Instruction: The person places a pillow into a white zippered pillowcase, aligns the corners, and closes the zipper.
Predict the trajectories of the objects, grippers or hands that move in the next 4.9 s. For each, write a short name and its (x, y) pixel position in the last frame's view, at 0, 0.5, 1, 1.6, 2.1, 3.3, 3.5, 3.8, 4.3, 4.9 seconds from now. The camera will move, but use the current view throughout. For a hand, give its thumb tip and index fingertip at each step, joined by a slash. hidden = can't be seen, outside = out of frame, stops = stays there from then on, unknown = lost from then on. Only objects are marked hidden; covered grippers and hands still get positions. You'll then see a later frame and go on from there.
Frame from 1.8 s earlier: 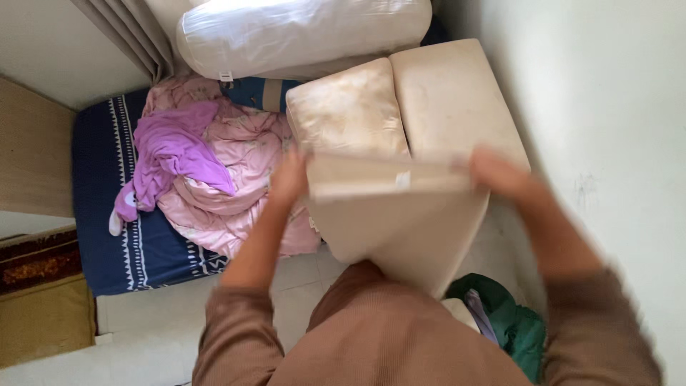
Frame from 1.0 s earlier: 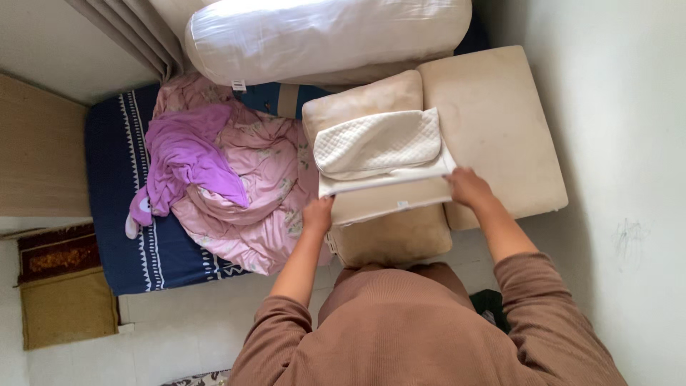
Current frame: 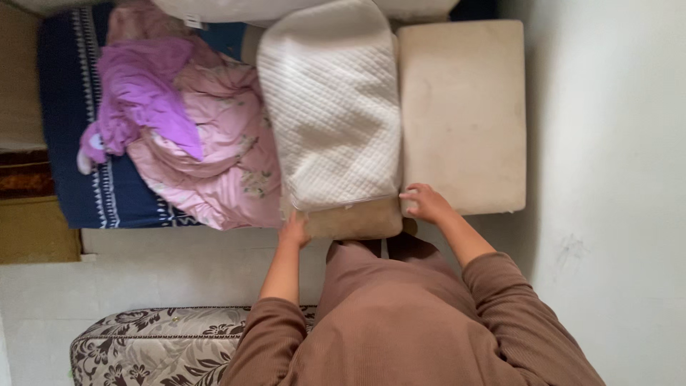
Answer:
white quilted zippered pillowcase: (332, 109) (340, 95) stops
cream foam pillow: (463, 118) (463, 118) (466, 102) (603, 123) (566, 176) (460, 206) (469, 221) (486, 247) (495, 247) (465, 240)
left hand: (309, 236)/(306, 217) (362, 243)/(361, 227) (379, 229)/(378, 217) (390, 134)/(382, 130) (384, 152)/(413, 151) (385, 205)/(353, 190) (395, 200)/(390, 153) (430, 186)/(430, 168) (483, 129)/(473, 112) (423, 207)/(429, 184)
right hand: (412, 205)/(407, 190) (489, 171)/(524, 166) (486, 171)/(498, 175) (666, 189)/(662, 175) (675, 154)/(669, 149) (510, 153)/(518, 150) (498, 169)/(513, 149) (476, 191)/(493, 161) (480, 200)/(492, 169) (441, 185)/(438, 179)

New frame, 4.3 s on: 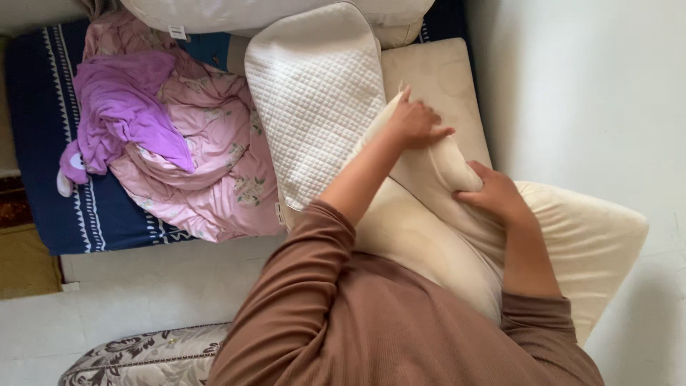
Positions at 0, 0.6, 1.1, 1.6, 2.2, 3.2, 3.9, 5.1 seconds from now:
white quilted zippered pillowcase: (315, 102) (315, 102) (315, 102) (315, 102) (339, 136) (313, 112) (320, 111) (308, 108)
cream foam pillow: (472, 241) (450, 237) (444, 234) (435, 253) (445, 265) (415, 235) (405, 228) (423, 219)
left hand: (450, 132)/(439, 118) (403, 211)/(406, 189) (367, 198)/(385, 185) (399, 202)/(413, 179) (344, 208)/(346, 201) (317, 179)/(316, 176) (313, 171)/(309, 159) (336, 182)/(334, 163)
right hand: (455, 198)/(463, 168) (418, 188)/(415, 183) (416, 190)/(419, 161) (416, 223)/(422, 202) (445, 254)/(444, 241) (356, 211)/(355, 197) (387, 186)/(391, 180) (369, 185)/(379, 174)

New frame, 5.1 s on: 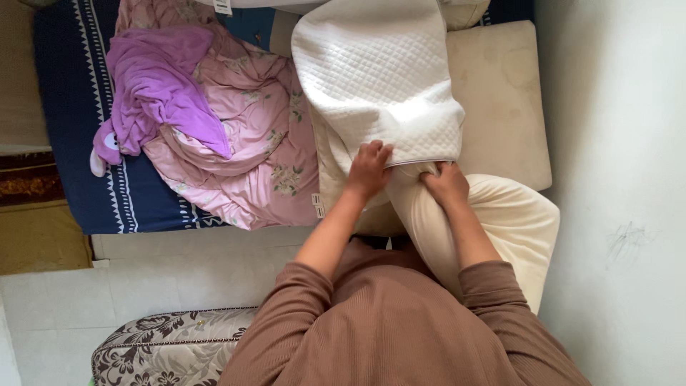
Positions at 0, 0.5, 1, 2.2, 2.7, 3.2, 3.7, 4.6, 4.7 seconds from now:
white quilted zippered pillowcase: (378, 84) (399, 70) (391, 90) (356, 68) (365, 73) (368, 83) (372, 95) (369, 103) (369, 102)
cream foam pillow: (482, 220) (483, 195) (424, 212) (407, 172) (409, 177) (416, 193) (414, 205) (398, 198) (398, 197)
left hand: (389, 170)/(389, 149) (411, 176)/(413, 172) (384, 196)/(374, 172) (349, 160)/(350, 151) (362, 167)/(361, 157) (420, 142)/(416, 111) (439, 161)/(440, 160) (330, 190)/(320, 168) (332, 187)/(320, 164)
right hand: (423, 176)/(433, 164) (431, 116)/(436, 118) (446, 133)/(458, 132) (339, 147)/(340, 124) (391, 153)/(395, 136) (443, 163)/(458, 151) (432, 168)/(440, 171) (454, 143)/(456, 139) (461, 138)/(458, 134)

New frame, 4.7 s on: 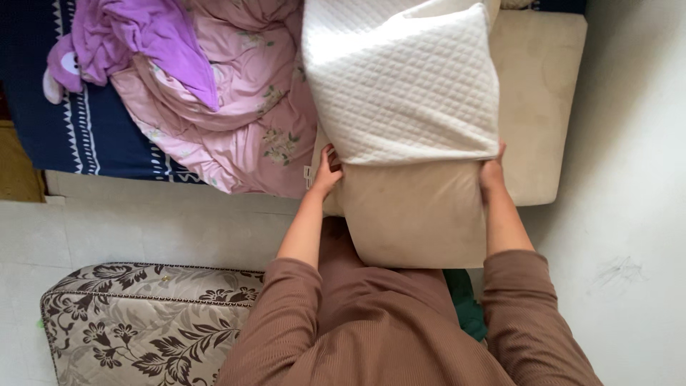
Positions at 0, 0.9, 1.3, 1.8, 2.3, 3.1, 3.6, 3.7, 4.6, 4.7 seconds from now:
white quilted zippered pillowcase: (402, 84) (413, 49) (416, 57) (420, 61) (418, 58) (410, 75) (415, 62) (418, 56) stops
cream foam pillow: (413, 193) (413, 163) (411, 171) (411, 176) (410, 174) (404, 186) (410, 176) (413, 170) stops
left hand: (342, 170)/(332, 143) (348, 118)/(326, 92) (359, 119)/(355, 106) (332, 124)/(334, 121) (340, 151)/(342, 130) (333, 165)/(343, 150) (349, 160)/(341, 130) (355, 153)/(343, 122) (352, 140)/(351, 131) (351, 137)/(351, 131)
right hand: (497, 141)/(492, 136) (498, 133)/(485, 123) (486, 133)/(481, 127) (504, 142)/(491, 141) (487, 159)/(485, 138) (479, 169)/(472, 160) (486, 154)/(479, 142) (487, 149)/(478, 139) (479, 148)/(480, 141) (478, 149)/(480, 143)

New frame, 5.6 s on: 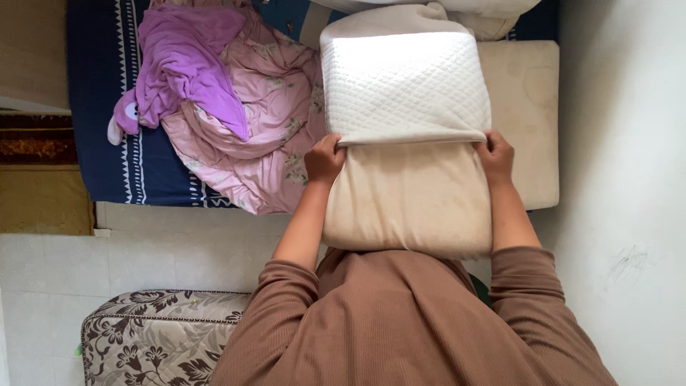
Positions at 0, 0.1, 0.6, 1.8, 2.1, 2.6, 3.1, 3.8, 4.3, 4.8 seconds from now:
white quilted zippered pillowcase: (404, 79) (404, 79) (402, 92) (403, 87) (391, 89) (392, 74) (400, 85) (405, 34) (397, 90) (398, 80)
cream foam pillow: (407, 180) (406, 181) (403, 192) (407, 187) (397, 190) (401, 169) (407, 187) (409, 168) (412, 190) (420, 178)
left hand: (341, 144)/(338, 138) (343, 144)/(342, 138) (327, 183)/(329, 170) (339, 158)/(338, 151) (327, 166)/(322, 160) (329, 163)/(322, 133) (354, 160)/(350, 148) (347, 149)/(343, 138) (332, 209)/(336, 178) (331, 197)/(337, 169)
right hand: (475, 137)/(477, 140) (468, 138)/(472, 144) (471, 181)/(471, 168) (470, 153)/(465, 151) (460, 161)/(464, 161) (472, 148)/(473, 128) (453, 161)/(460, 144) (469, 135)/(473, 125) (474, 186)/(472, 157) (483, 164)/(491, 143)

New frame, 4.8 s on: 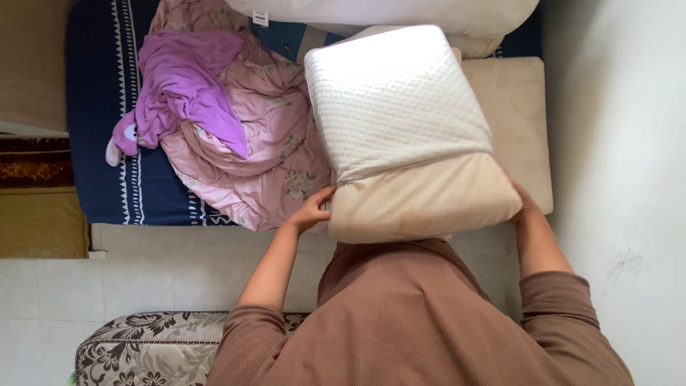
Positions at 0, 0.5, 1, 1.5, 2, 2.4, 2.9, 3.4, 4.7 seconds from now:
white quilted zippered pillowcase: (397, 99) (391, 85) (395, 90) (390, 77) (385, 94) outside (388, 110) (432, 51) (393, 87)
cream foam pillow: (420, 193) (407, 179) (409, 177) (405, 159) (390, 188) outside hidden hidden (398, 153)
left hand: (333, 213)/(338, 185) (352, 169)/(349, 156) (340, 170)/(345, 158) (338, 165)/(331, 151) (343, 170)/(333, 172) (318, 35)/(317, 33) (334, 187)/(336, 192) (323, 105)/(324, 103) (383, 187)/(381, 174)
right hand: (481, 179)/(488, 159) (445, 157)/(447, 137) (472, 146)/(473, 140) (483, 161)/(465, 137) (449, 166)/(446, 160) (497, 22)/(502, 12) (453, 197)/(455, 193) (549, 55)/(545, 43) (488, 139)/(486, 137)

